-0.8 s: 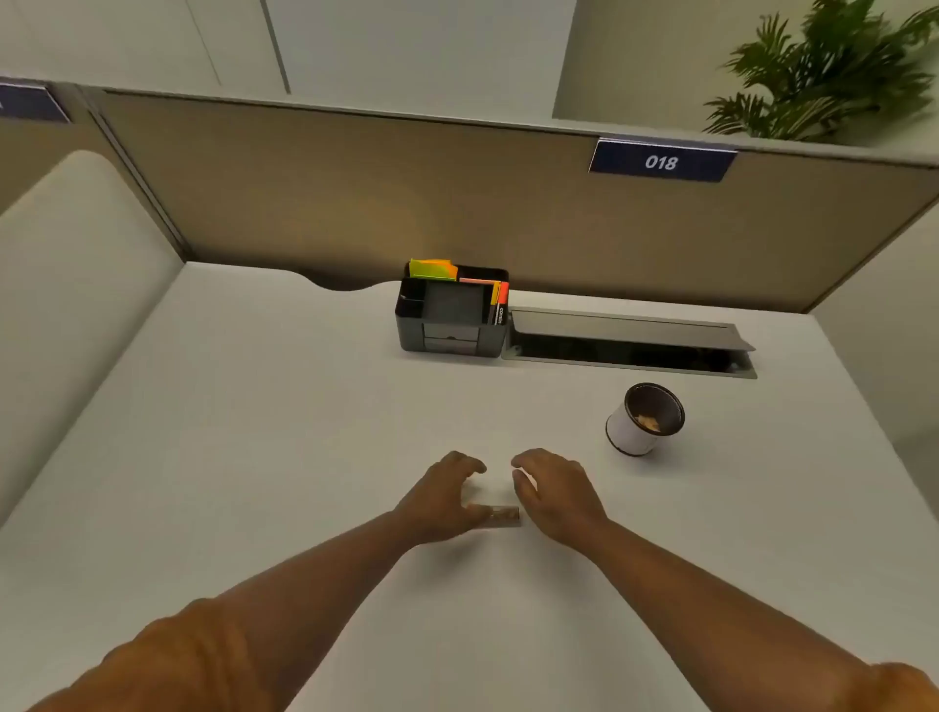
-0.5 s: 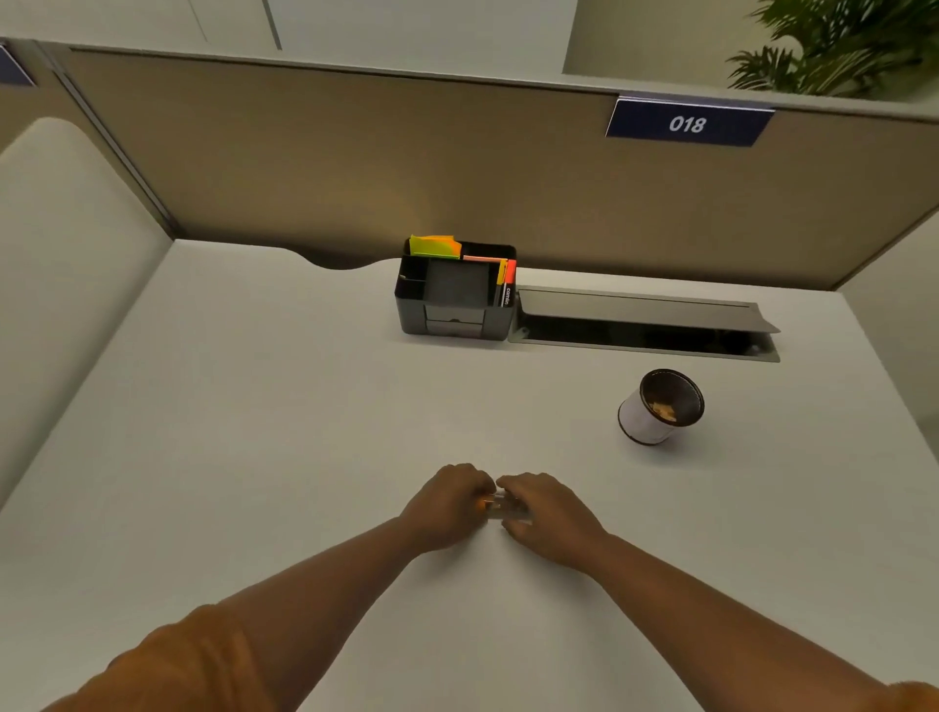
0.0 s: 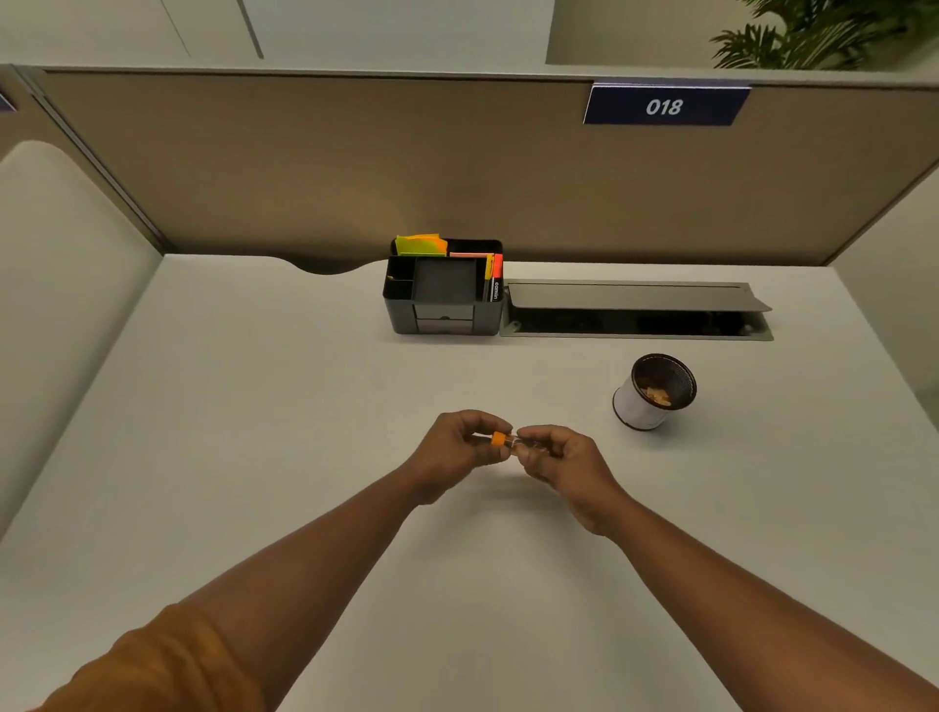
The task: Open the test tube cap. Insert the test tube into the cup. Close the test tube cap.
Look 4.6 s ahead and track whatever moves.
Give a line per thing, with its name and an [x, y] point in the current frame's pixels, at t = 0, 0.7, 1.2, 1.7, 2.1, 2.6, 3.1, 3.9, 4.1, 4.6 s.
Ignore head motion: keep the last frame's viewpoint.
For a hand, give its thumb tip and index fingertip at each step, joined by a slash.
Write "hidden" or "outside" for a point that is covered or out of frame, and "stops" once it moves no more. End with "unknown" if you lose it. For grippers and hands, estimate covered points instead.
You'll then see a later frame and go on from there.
clear test tube: [519, 443] [522, 446] [531, 447] [621, 413] [691, 396] [689, 385] [683, 374] [695, 380] [653, 397] [539, 439]
orange test tube cap: [499, 439] [502, 438] [507, 433] [528, 449] [559, 433] [558, 431] [558, 431] [551, 424] [558, 416] [501, 433]
left hand: [506, 455]/[509, 434] [507, 455]/[512, 431] [502, 437]/[509, 427] [541, 451]/[532, 451] [563, 433]/[551, 436] [565, 431]/[552, 433] [565, 432]/[552, 434] [565, 427]/[554, 423] [567, 424]/[559, 413] [499, 435]/[505, 419]
right hand: [519, 454]/[517, 438] [527, 455]/[526, 440] [540, 457]/[533, 440] [633, 424]/[638, 411] [700, 404]/[715, 390] [689, 393]/[716, 384] [686, 379]/[700, 363] [703, 387]/[724, 376] [664, 404]/[675, 394] [564, 445]/[569, 429]

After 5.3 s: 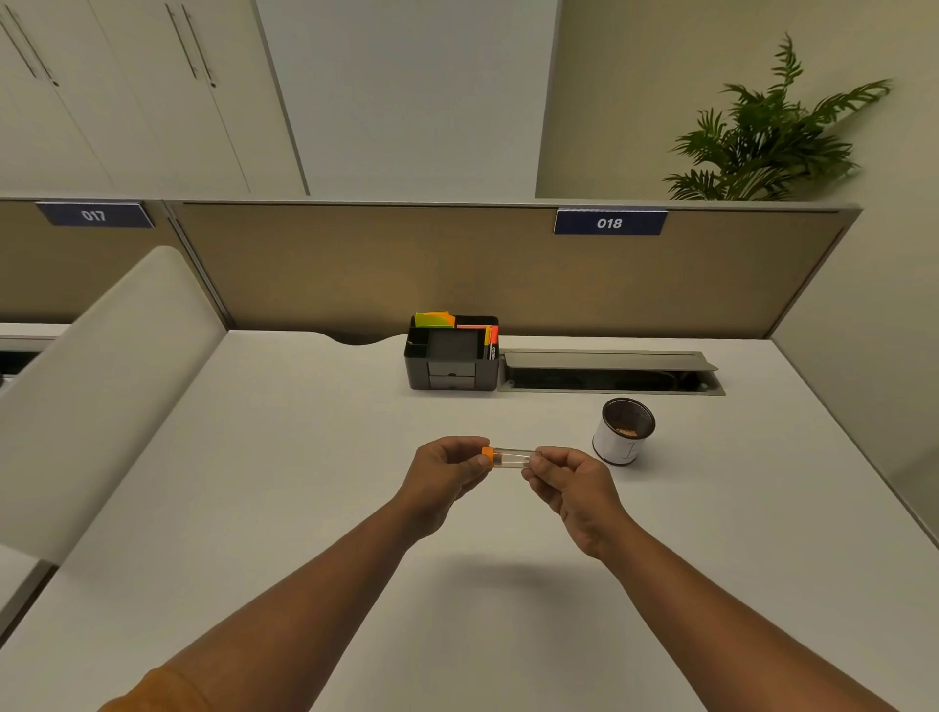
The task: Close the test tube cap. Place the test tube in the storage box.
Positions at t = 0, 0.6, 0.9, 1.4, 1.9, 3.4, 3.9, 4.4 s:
clear test tube: [514, 458] [515, 458] [511, 459] [512, 457] [517, 462] [472, 361] [456, 350] [455, 348]
orange test tube cap: [487, 454] [490, 454] [486, 453] [489, 455] [493, 459] [456, 356] [440, 349] [438, 347]
left hand: [486, 459]/[489, 446] [488, 457]/[492, 445] [484, 457]/[488, 447] [483, 455]/[489, 449] [489, 461]/[495, 452] [442, 443]/[448, 442] [440, 424]/[447, 416] [442, 424]/[448, 416]
right hand: [535, 464]/[534, 454] [538, 447]/[531, 468] [533, 460]/[529, 462] [533, 447]/[529, 463] [538, 438]/[534, 479] [477, 369]/[479, 360] [468, 355]/[462, 352] [468, 353]/[462, 342]

